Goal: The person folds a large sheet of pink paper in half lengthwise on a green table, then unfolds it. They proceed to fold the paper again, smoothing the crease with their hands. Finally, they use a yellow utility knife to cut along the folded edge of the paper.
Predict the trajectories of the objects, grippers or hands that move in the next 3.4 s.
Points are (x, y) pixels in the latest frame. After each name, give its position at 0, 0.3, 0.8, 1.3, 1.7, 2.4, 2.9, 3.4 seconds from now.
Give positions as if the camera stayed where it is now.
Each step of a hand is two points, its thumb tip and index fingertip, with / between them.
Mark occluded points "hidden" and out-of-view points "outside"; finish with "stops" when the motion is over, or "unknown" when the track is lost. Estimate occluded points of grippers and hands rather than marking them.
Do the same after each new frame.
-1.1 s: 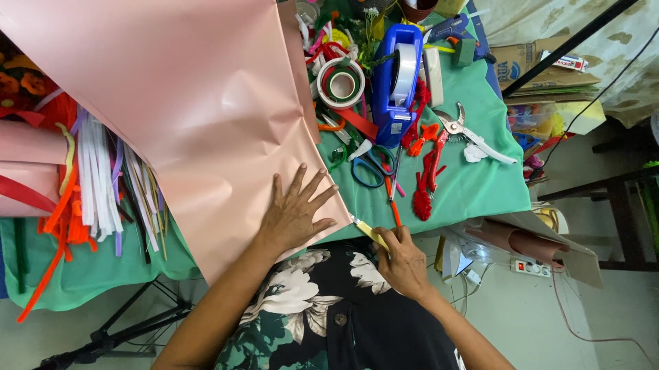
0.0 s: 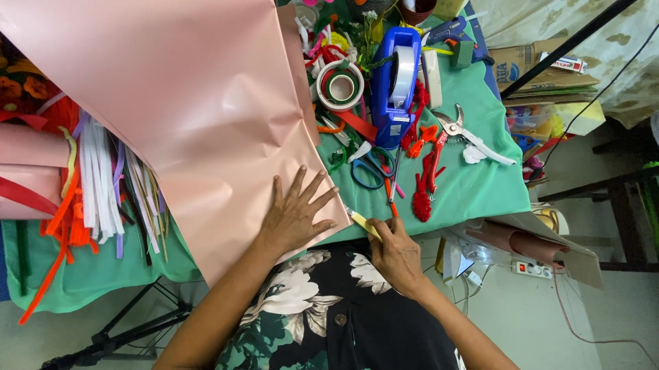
yellow utility knife: (366, 225) (363, 220) (358, 209) (353, 196) (350, 189) (350, 189) (346, 185) (340, 175)
left hand: (337, 226)/(335, 192) (338, 226)/(334, 192) (337, 226)/(334, 192) (336, 226)/(334, 192) (336, 228)/(335, 191) (317, 176)/(315, 155) (321, 179)/(312, 148) (322, 179)/(311, 147)
right hand: (372, 236)/(368, 223) (369, 230)/(366, 218) (366, 220)/(364, 209) (361, 205)/(358, 196) (355, 197)/(353, 187) (356, 199)/(354, 189) (353, 195)/(351, 184) (348, 186)/(345, 174)

